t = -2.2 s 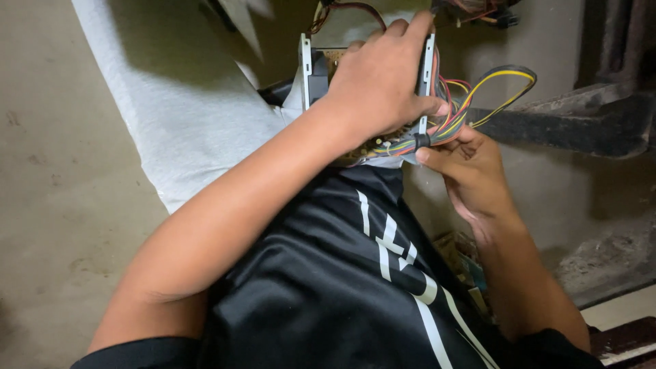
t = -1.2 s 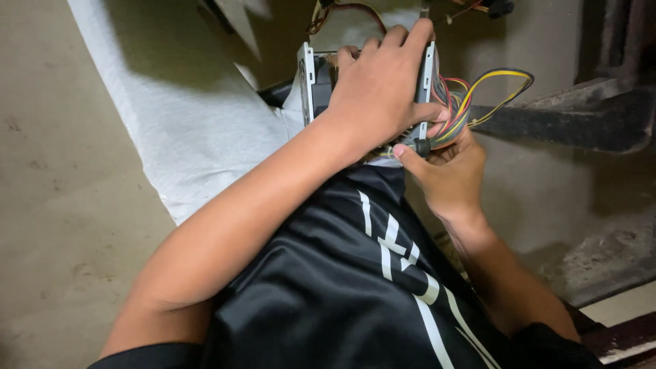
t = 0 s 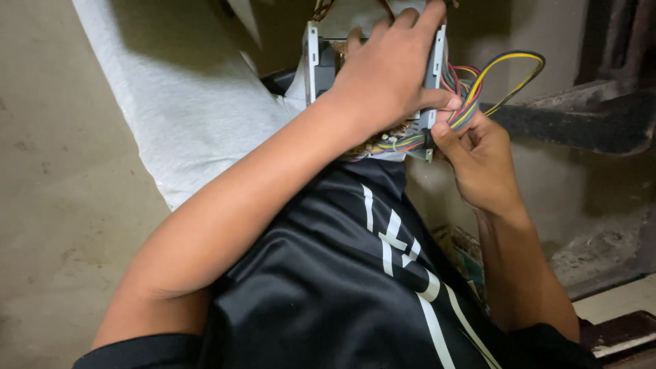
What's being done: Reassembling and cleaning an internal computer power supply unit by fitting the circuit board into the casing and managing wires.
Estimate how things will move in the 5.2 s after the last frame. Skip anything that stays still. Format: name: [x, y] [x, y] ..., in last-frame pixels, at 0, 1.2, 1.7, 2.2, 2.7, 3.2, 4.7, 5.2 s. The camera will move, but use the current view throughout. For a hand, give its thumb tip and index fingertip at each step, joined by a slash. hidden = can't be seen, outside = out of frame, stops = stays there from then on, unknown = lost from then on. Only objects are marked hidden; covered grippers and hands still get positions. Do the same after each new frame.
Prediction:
circuit board with heatsinks: [377, 97] [380, 83] [383, 83] [387, 85] [386, 84] [386, 83] [377, 85] [378, 85]
multicolored wire bundle with black grommet: [464, 111] [461, 104] [447, 99] [446, 102] [444, 102] stops
left hand: [447, 106]/[435, 12] [415, 141]/[432, 115] [394, 143]/[405, 105] [390, 143]/[399, 111] [389, 142]/[381, 145] [389, 128]/[383, 147] [389, 123]/[383, 142] [388, 124]/[389, 142]
right hand: [438, 128]/[436, 125] [438, 142]/[433, 116] [409, 152]/[428, 118] [408, 159]/[424, 126] [410, 161]/[422, 132] [420, 148]/[421, 135] [415, 142]/[418, 138] [416, 143]/[415, 136]

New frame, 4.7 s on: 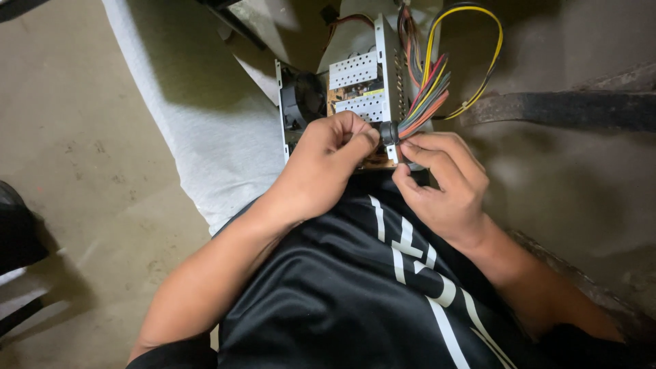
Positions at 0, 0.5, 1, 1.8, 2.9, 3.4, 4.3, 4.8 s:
left hand: [373, 136]/[370, 155] [371, 138]/[374, 154] [373, 137]/[380, 151] [383, 147]/[389, 134] [375, 130]/[379, 129] [375, 135]/[378, 126] [399, 147]/[389, 133] [400, 149]/[392, 140]
right hand: [405, 151]/[405, 147] [405, 152]/[402, 146] [406, 148]/[409, 145] [407, 149]/[409, 146] [409, 153]/[406, 146] [406, 151]/[407, 144] [412, 151]/[411, 144] [412, 142]/[422, 139]

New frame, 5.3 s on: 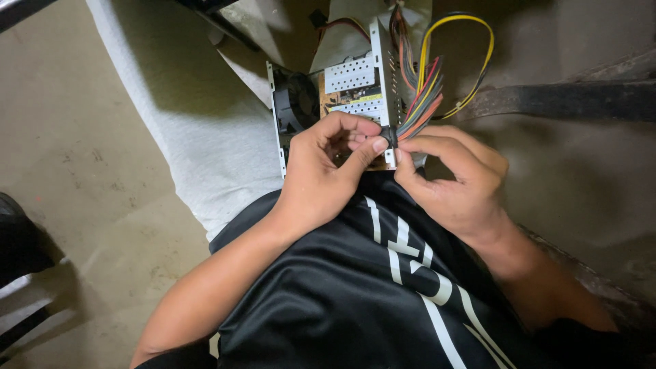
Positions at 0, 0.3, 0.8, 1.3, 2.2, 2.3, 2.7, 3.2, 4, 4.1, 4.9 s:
left hand: [388, 141]/[379, 131] [385, 140]/[376, 130] [387, 148]/[380, 137] [387, 149]/[383, 140] [386, 157]/[387, 133] [385, 156]/[387, 137] [383, 147]/[384, 139] [376, 147]/[376, 133] [363, 138]/[360, 129] [364, 137]/[361, 128] [386, 155]/[377, 132]
right hand: [403, 141]/[406, 143] [401, 147]/[399, 147] [400, 148]/[399, 145] [402, 150]/[405, 143] [399, 148]/[405, 139] [399, 149]/[405, 140] [397, 149]/[402, 142] [393, 162]/[402, 144] [381, 160]/[395, 158] [384, 160]/[391, 159] [394, 156]/[398, 158]

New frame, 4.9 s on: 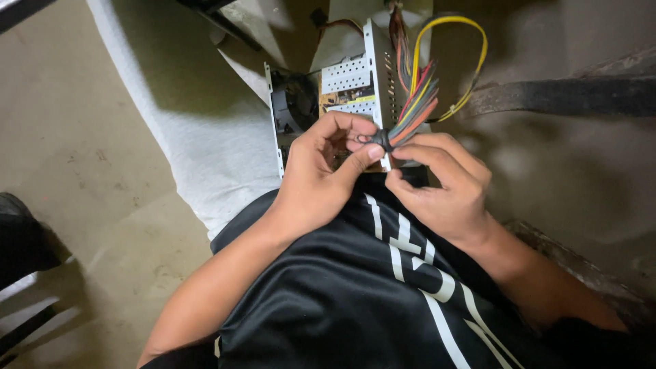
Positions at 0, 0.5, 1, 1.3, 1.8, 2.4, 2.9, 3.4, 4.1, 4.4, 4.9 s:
left hand: [386, 151]/[376, 129] [378, 142]/[376, 125] [392, 150]/[377, 127] [387, 139]/[377, 126] [398, 156]/[371, 137] [386, 150]/[377, 129] [386, 156]/[379, 132] [384, 156]/[374, 132] [384, 146]/[365, 126] stops
right hand: [394, 152]/[398, 154] [394, 153]/[397, 152] [397, 152]/[399, 154] [393, 150]/[398, 150] [393, 150]/[402, 155] [394, 149]/[406, 147] [398, 155]/[412, 148] [398, 152]/[413, 151] [395, 151]/[408, 146] [393, 144]/[404, 155] [390, 152]/[399, 163]

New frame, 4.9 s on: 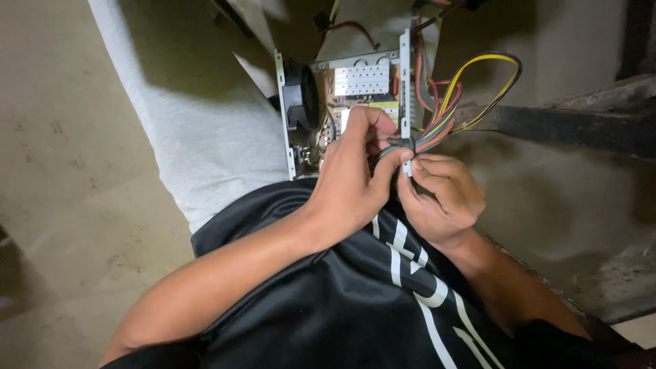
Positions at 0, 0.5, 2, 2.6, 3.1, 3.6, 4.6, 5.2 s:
metal power supply casing with fan: [345, 108] [347, 115] [339, 114] [344, 110] [349, 110] [348, 112] [358, 112] [360, 111]
multicolored wire bundle with black grommet: [439, 125] [437, 134] [430, 135] [436, 128] [440, 128] [431, 123] [442, 122] [442, 120]
left hand: [405, 152]/[387, 132] [404, 156]/[386, 135] [407, 167]/[391, 137] [401, 157]/[408, 133] [407, 158]/[410, 131] [400, 152]/[412, 128] [322, 107]/[285, 55] [299, 68]/[310, 74]
right hand: [405, 156]/[414, 168] [403, 163]/[412, 171] [413, 157]/[425, 196] [410, 154]/[425, 188] [409, 154]/[425, 180] [409, 151]/[425, 175] [410, 164]/[429, 124] [394, 217]/[403, 208]

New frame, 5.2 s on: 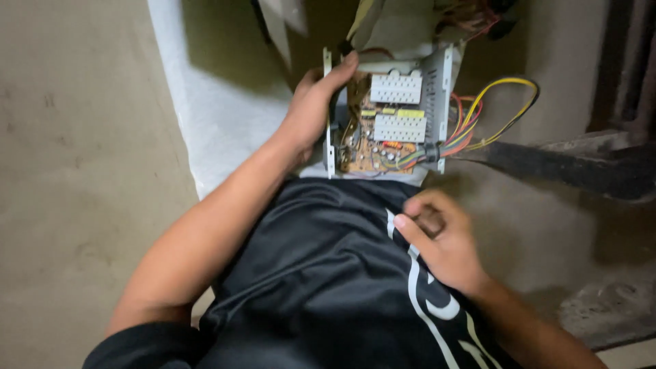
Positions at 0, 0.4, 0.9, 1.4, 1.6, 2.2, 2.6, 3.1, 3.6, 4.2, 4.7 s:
metal power supply casing with fan: [387, 115] [387, 113] [389, 102] [391, 98] [395, 101] [386, 106] [388, 106] [380, 101] [381, 106] [375, 108] [364, 107]
circuit board with heatsinks: [390, 119] [395, 113] [400, 103] [401, 98] [405, 101] [391, 106] [407, 102] [407, 95] [419, 93] [435, 96] [448, 85]
multicolored wire bundle with black grommet: [461, 133] [473, 124] [491, 110] [497, 94] [502, 100] [478, 107] [489, 105] [493, 96] [510, 96] [546, 104] [570, 109]
left hand: [348, 63]/[340, 76] [361, 61]/[337, 63] [341, 62]/[337, 65] [334, 59]/[339, 58] [336, 67]/[336, 53] [342, 74]/[326, 68] [335, 81]/[324, 70] [333, 82]/[318, 70] [338, 84]/[321, 74] [339, 79]/[325, 79] [335, 77]/[314, 77]
right hand: [403, 219]/[412, 211] [432, 165]/[425, 154] [444, 151]/[443, 142] [452, 151]/[454, 149] [455, 153]/[457, 151] [447, 157]/[452, 151] [462, 167]/[465, 155] [461, 160]/[466, 149] [477, 162]/[486, 150] [488, 165]/[494, 155] [498, 157]/[517, 130]

